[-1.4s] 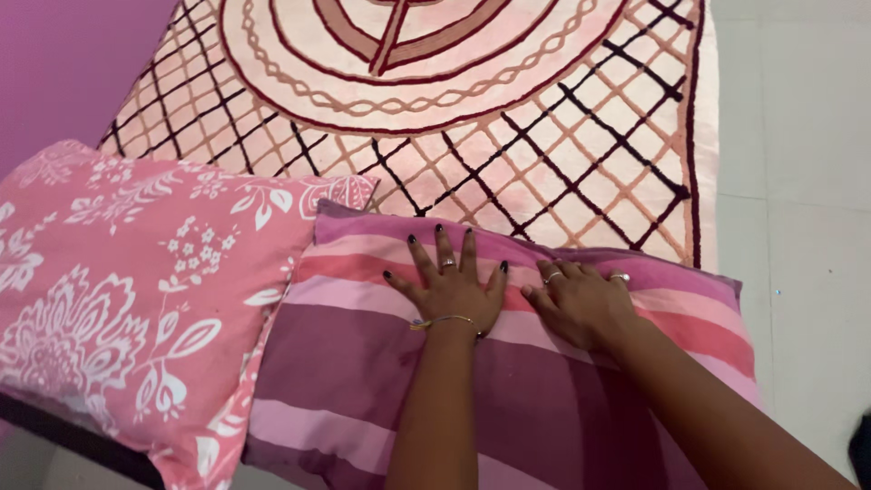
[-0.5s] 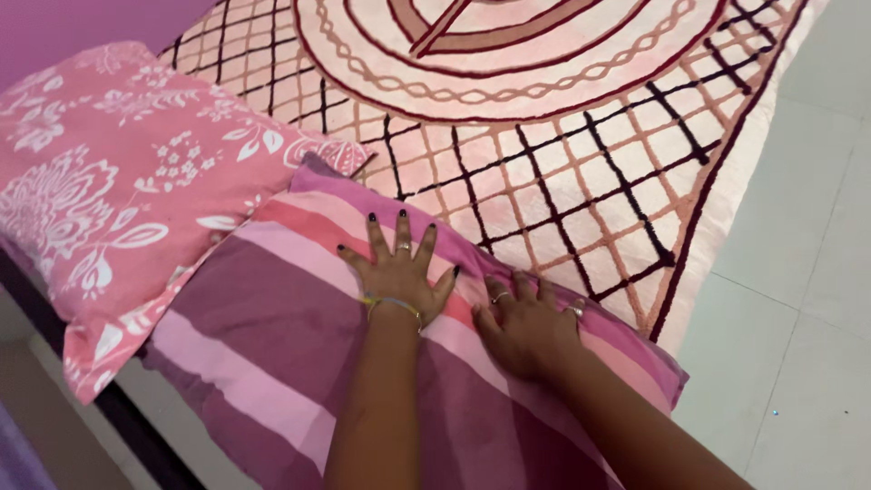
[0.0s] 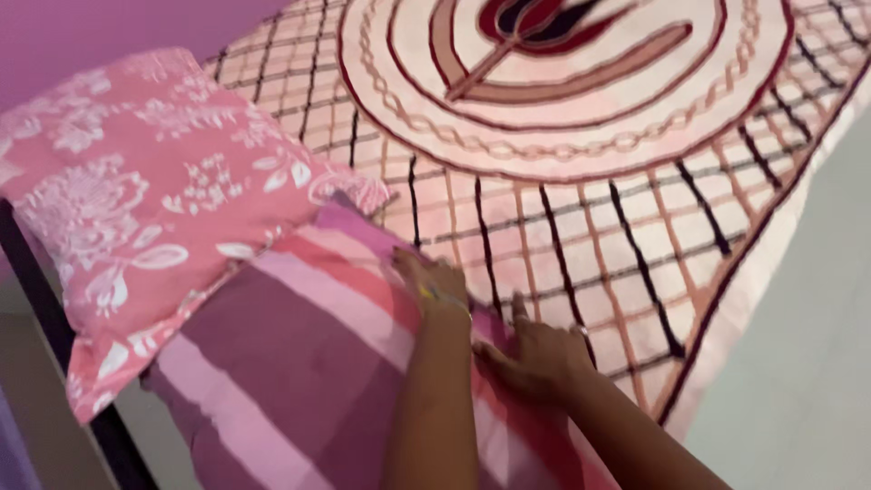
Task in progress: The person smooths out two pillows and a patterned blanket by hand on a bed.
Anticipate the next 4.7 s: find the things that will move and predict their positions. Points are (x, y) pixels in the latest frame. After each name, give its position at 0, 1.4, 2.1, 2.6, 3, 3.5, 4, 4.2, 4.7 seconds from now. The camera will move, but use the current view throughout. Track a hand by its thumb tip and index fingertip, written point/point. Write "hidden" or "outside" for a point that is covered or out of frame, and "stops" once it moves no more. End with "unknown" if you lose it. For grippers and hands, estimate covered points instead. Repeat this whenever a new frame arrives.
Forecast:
cream blanket with tulip and lattice pattern: (558, 102) (557, 58) (547, 74) (543, 65) (545, 91) (570, 109) (569, 103) (571, 97) (576, 90)
left hand: (456, 284)/(442, 263) (460, 272)/(444, 262) (509, 263)/(492, 219) (489, 266)/(493, 222) (495, 249)/(483, 216) (525, 238)/(463, 204) (516, 214)/(493, 181) (512, 208)/(492, 178) (533, 199)/(503, 172)
right hand: (486, 348)/(528, 290) (546, 281)/(522, 251) (532, 266)/(519, 257) (529, 246)/(519, 239) (522, 257)/(498, 218) (543, 234)/(524, 189) (562, 210)/(551, 161) (568, 194)/(547, 164) (585, 182)/(544, 154)

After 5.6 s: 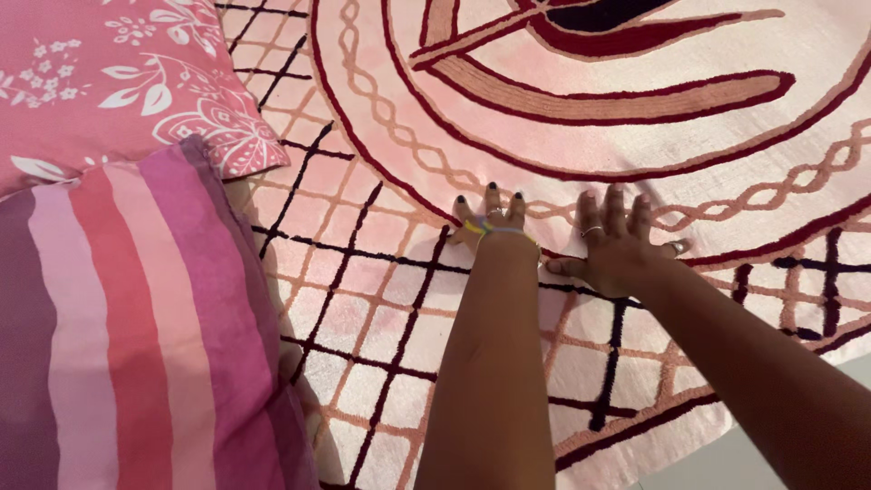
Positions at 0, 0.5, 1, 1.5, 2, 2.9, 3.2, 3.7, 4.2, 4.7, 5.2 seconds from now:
cream blanket with tulip and lattice pattern: (592, 102) (599, 87) (605, 84) (619, 60) (635, 50) (637, 58) (648, 47) (626, 55) (633, 37) (635, 32) (650, 21)
left hand: (522, 257)/(516, 198) (507, 220)/(520, 198) (513, 224)/(510, 189) (598, 222)/(520, 172) (693, 253)/(602, 183) (635, 203)/(616, 186) (666, 165)/(652, 149) (782, 179)/(746, 170) (793, 195)/(772, 187) (798, 203)/(780, 192) (799, 189)/(755, 170)
right hand: (548, 263)/(587, 190) (605, 258)/(582, 207) (603, 255)/(615, 171) (630, 246)/(608, 189) (745, 235)/(758, 166) (817, 257)/(803, 178) (821, 256)/(826, 156) (819, 253)/(805, 215) (836, 235)/(819, 183) (843, 247)/(796, 131) (829, 246)/(812, 139)

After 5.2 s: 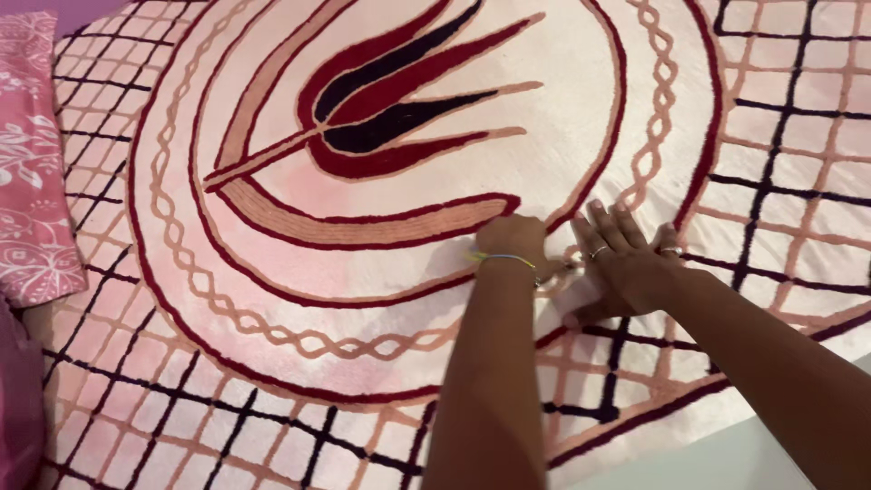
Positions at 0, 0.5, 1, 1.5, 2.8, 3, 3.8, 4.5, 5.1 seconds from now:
cream blanket with tulip and lattice pattern: (401, 116) (441, 108) (450, 112) (458, 101) (455, 109) (458, 118) (432, 121) (435, 129) (449, 110)
left hand: (557, 269)/(532, 245) (468, 215)/(472, 232) (631, 233)/(600, 199) (683, 270)/(610, 199) (685, 191)/(662, 198) (664, 181)/(644, 196) (614, 200)/(635, 220) (519, 202)/(528, 203) (498, 204)/(505, 186)
right hand: (573, 328)/(576, 217) (661, 276)/(702, 211) (674, 286)/(684, 220) (769, 283)/(821, 213) (796, 244)/(812, 243) (785, 242)/(814, 209) (739, 211)/(740, 192) (759, 209)/(753, 162) (744, 179)/(744, 151)

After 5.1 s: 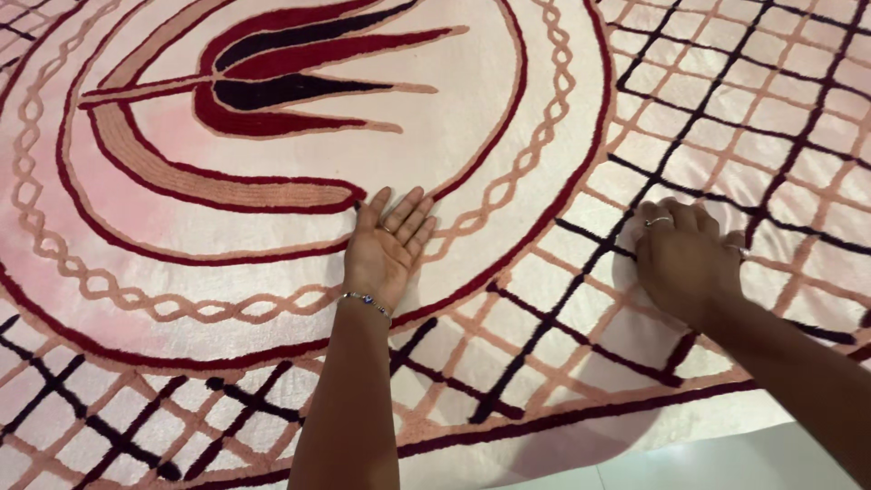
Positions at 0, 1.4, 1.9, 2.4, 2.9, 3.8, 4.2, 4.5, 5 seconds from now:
cream blanket with tulip and lattice pattern: (333, 88) (295, 72) (284, 37) (273, 18) (294, 13) (336, 19) (328, 36) (348, 37) (365, 33)
left hand: (370, 204)/(393, 190) (324, 144)/(360, 146) (316, 43)/(325, 50) (320, 41)/(339, 62) (343, 27)/(362, 48) (348, 42)/(363, 48) (514, 7)/(518, 7) (725, 30)/(719, 30) (690, 45)/(678, 53)
right hand: (631, 241)/(641, 213) (437, 139)/(450, 141) (425, 107)/(419, 81) (429, 74)/(426, 54) (591, 78)/(589, 55) (784, 111)/(802, 79) (829, 109)/(847, 82) (801, 113)/(829, 73) outside

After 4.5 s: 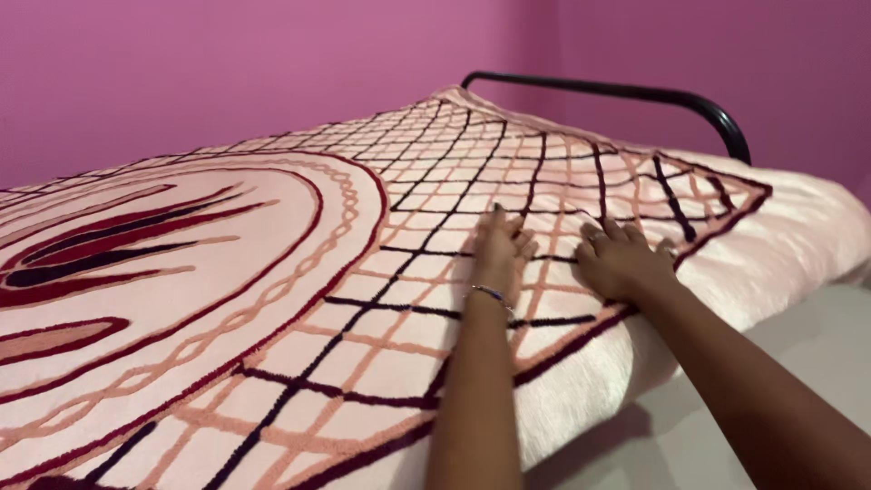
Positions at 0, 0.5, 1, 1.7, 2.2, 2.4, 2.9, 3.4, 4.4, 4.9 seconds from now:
cream blanket with tulip and lattice pattern: (157, 252) (166, 246) (172, 244) (169, 240) (180, 243) (172, 241) (159, 238) (158, 236) stops
left hand: (498, 208)/(504, 210) (470, 221)/(477, 229) (476, 219)/(478, 227) (477, 218)/(481, 222) (479, 220)/(481, 224) (481, 219)/(485, 224) (481, 221)/(485, 222) (480, 225)/(448, 217) (419, 246)/(426, 241) (456, 260)/(425, 245)
right hand: (581, 257)/(589, 227) (637, 247)/(654, 226) (665, 242)/(703, 222) (691, 248)/(753, 227) (644, 256)/(678, 235) (631, 255)/(626, 230) (573, 251)/(605, 242) (549, 246)/(564, 251) (462, 269)/(505, 278) (476, 259)/(482, 252)

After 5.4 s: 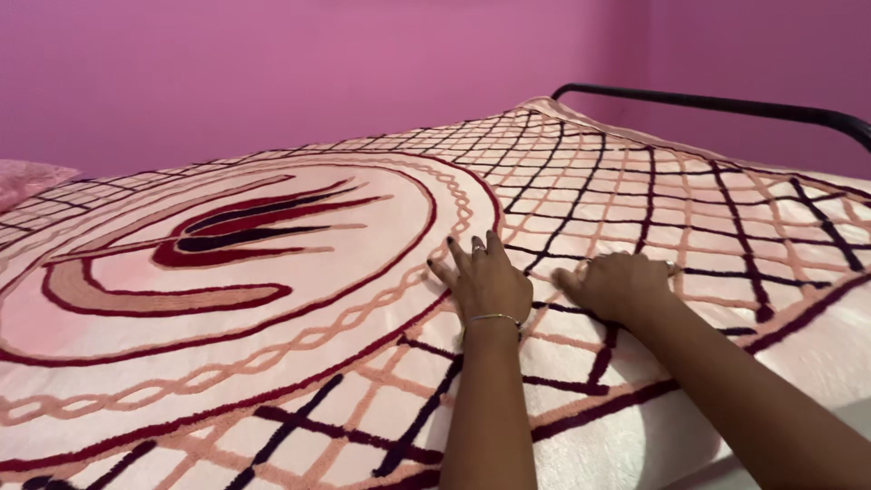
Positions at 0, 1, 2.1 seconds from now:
cream blanket with tulip and lattice pattern: (279, 225) (277, 245) (277, 245)
left hand: (511, 270)/(494, 243) (385, 260)/(369, 215) outside
right hand: (559, 276)/(601, 287) (484, 257)/(490, 219) outside

